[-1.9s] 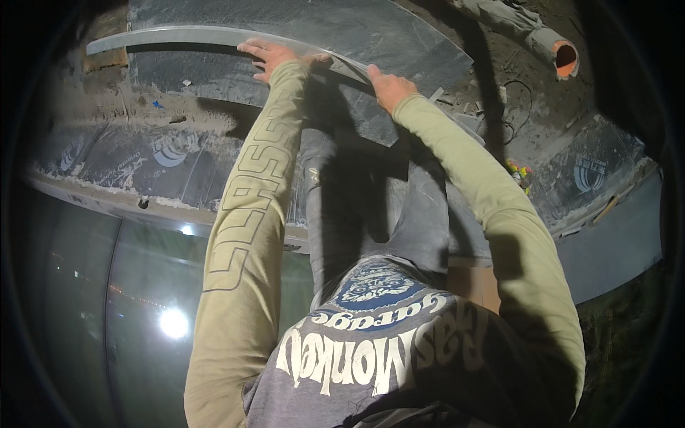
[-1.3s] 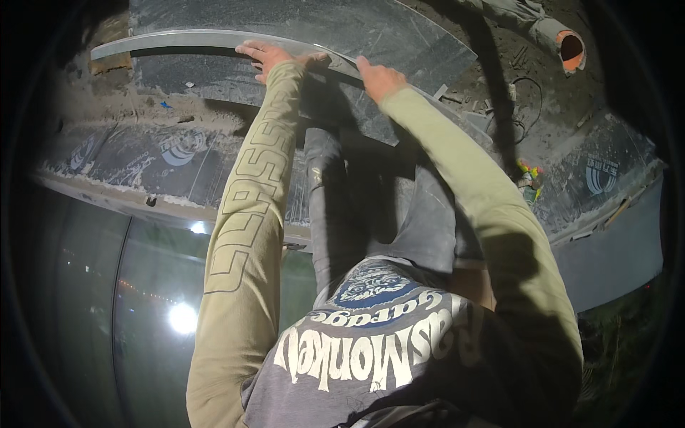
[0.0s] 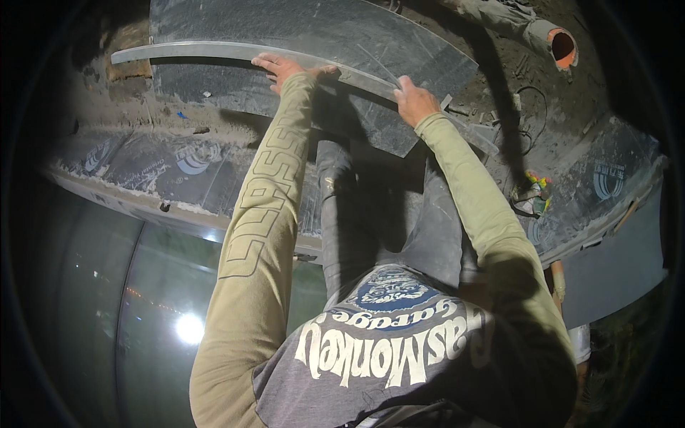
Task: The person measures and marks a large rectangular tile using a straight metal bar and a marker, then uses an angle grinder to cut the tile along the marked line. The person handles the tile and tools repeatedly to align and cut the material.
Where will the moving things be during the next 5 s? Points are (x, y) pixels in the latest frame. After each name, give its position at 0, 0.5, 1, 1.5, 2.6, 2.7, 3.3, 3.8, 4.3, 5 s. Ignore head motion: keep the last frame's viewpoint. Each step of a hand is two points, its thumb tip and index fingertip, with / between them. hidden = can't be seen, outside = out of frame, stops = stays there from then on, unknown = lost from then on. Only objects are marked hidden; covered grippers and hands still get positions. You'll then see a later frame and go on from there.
long straight metal bar: (316, 64) (314, 63) (305, 60) (303, 62) (258, 46) (267, 51) (253, 52) stops
thin pointed marking strip: (387, 73) (390, 76) (405, 30) (414, 25) (358, 56) (355, 55) (187, 37) (154, 41) (149, 43) (179, 37)
left hand: (327, 70)/(260, 57) (333, 68)/(260, 58) (335, 74)/(263, 59) (336, 74)/(263, 55) (321, 65)/(252, 55) (316, 65)/(248, 56) (322, 62)/(253, 54) (318, 58)/(256, 51) (316, 57)/(260, 51) (320, 64)/(258, 56)
right hand: (398, 93)/(402, 86) (395, 91)/(401, 84) (399, 50)/(397, 53) (405, 43)/(402, 49) (369, 80)/(375, 65) (367, 80)/(374, 65) (220, 37)/(203, 30) (168, 35)/(163, 35) (166, 35)/(155, 38) (172, 32)/(160, 37)

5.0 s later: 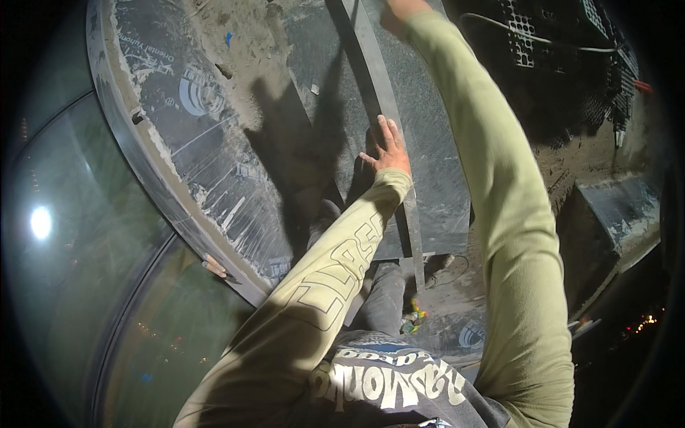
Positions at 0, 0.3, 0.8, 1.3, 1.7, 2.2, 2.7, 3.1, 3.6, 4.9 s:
long straight metal bar: (387, 109) (394, 115) (387, 113) (398, 137) (401, 148) (405, 152) (405, 158) (402, 160) (402, 160) (407, 190)
thin pointed marking strip: (384, 31) (388, 47) (378, 17) (416, 175) (409, 120) (416, 159) (424, 215) (425, 218) (425, 203) (421, 216)
left hand: (406, 177)/(386, 122) (408, 174)/(395, 124) (411, 183)/(388, 121) (410, 181)/(390, 122) (413, 182)/(395, 120) (410, 177)/(387, 118) (408, 177)/(386, 117) (408, 176)/(385, 117) (409, 177)/(384, 116) (409, 207)/(407, 158)
right hand: (393, 24)/(376, 2) (403, 80)/(392, 53) (399, 51)/(387, 26) (428, 210)/(419, 179) (420, 160)/(415, 133) (427, 197)/(418, 168) (434, 244)/(426, 220) (437, 242)/(427, 220) (414, 221)/(424, 218) (426, 232)/(426, 228)

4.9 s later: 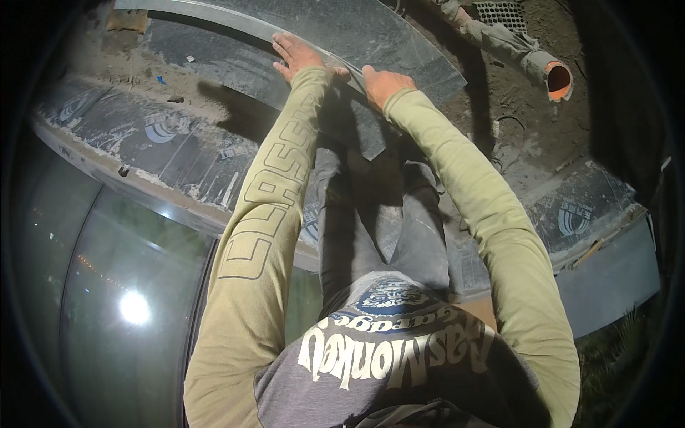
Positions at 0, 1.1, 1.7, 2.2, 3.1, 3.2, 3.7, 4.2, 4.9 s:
long straight metal bar: (319, 56) (320, 61) (321, 57) (278, 109) outside outside (600, 27) hidden (639, 103)
thin pointed marking strip: (353, 67) (391, 95) (437, 119) (408, 199) (439, 244) (468, 241) (538, 200) hidden hidden
left hand: (343, 70)/(283, 32) (343, 69)/(281, 32) (344, 69)/(285, 28) (307, 84)/(312, 86) outside outside (587, 74)/(546, 18) (642, 134)/(634, 103) (618, 75)/(611, 57)
right hand: (374, 79)/(376, 77) (417, 117)/(417, 112) (432, 147)/(446, 131) (409, 226)/(423, 210) (418, 262)/(445, 238) (423, 252)/(455, 222) (512, 224)/(536, 203) (535, 188)/(529, 190) (564, 124)/(560, 133)

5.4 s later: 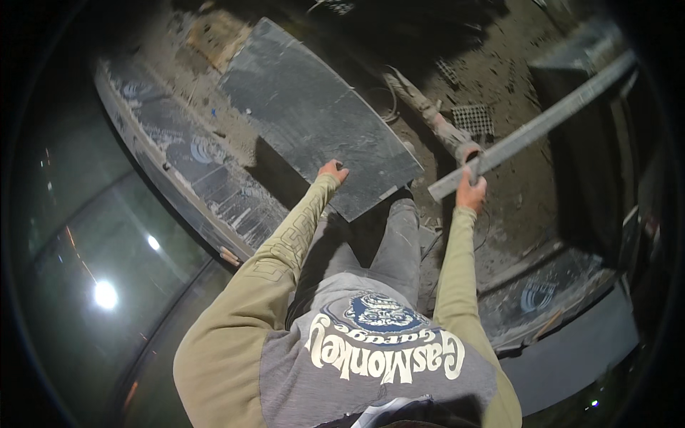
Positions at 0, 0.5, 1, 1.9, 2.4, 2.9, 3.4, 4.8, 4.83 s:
long straight metal bar: (551, 120) (524, 121) stops
thin pointed marking strip: (474, 171) (408, 220) (359, 194) (386, 228) (413, 257) (418, 268) (415, 272) (416, 261) (418, 262)
left hand: (347, 169)/(340, 163) (333, 120)/(325, 108) (281, 88)/(283, 73) (375, 180)/(377, 162) (323, 144)/(309, 131) (399, 228)/(412, 212) (414, 228)/(429, 217) (338, 152)/(337, 136) (320, 141)/(316, 125)
right hand: (467, 170)/(478, 180) (406, 227)/(408, 230) (349, 202)/(349, 211) (378, 237)/(374, 245) (405, 264)/(403, 265) (409, 271)/(408, 274) (410, 273)/(409, 276) (408, 265)/(408, 267) (408, 266)/(408, 268)

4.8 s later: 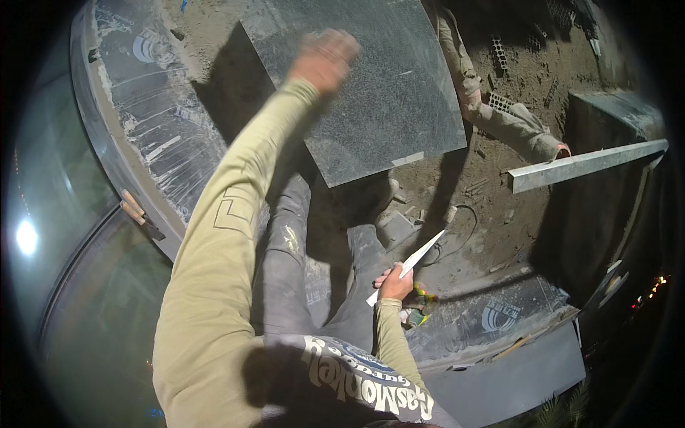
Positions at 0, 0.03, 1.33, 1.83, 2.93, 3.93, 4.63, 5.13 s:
long straight metal bar: (599, 159) (599, 159) (646, 191) hidden (327, 37) (355, 35) (339, 24) (339, 29)
thin pointed marking strip: (413, 260) (416, 261) (569, 259) (440, 335) (381, 188) (388, 169) (400, 141) (420, 187)
left hand: (348, 72)/(357, 49) (326, 49)/(329, 26) (304, 96)/(304, 87) unknown
right hand: (401, 263)/(398, 265) (401, 265)/(398, 267) (540, 233)/(540, 252) (417, 300)/(448, 313) (386, 207)/(399, 196) (391, 187)/(407, 179) (389, 162)/(395, 163) (400, 195)/(403, 194)

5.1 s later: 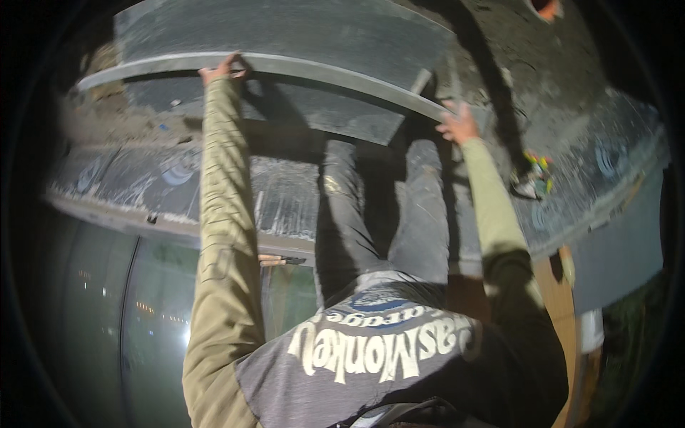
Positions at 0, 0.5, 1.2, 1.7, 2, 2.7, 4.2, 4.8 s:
long straight metal bar: (268, 64) (278, 60) (271, 60) (278, 56) (254, 59) (243, 50) stops
thin pointed marking strip: (455, 91) (442, 79) (440, 78) (448, 79) (441, 67) stops
left hand: (229, 50)/(208, 68) (232, 54)/(202, 64) (225, 65)/(194, 63) (237, 52)/(206, 60) (248, 69)/(209, 61) (227, 42)/(200, 61) (226, 46)/(190, 61) (226, 44)/(194, 62)
right hand: (443, 113)/(447, 106) (428, 100)/(438, 98) (428, 95)/(434, 95) (436, 98)/(442, 98) (423, 94)/(434, 83) (429, 93)/(437, 89) stops

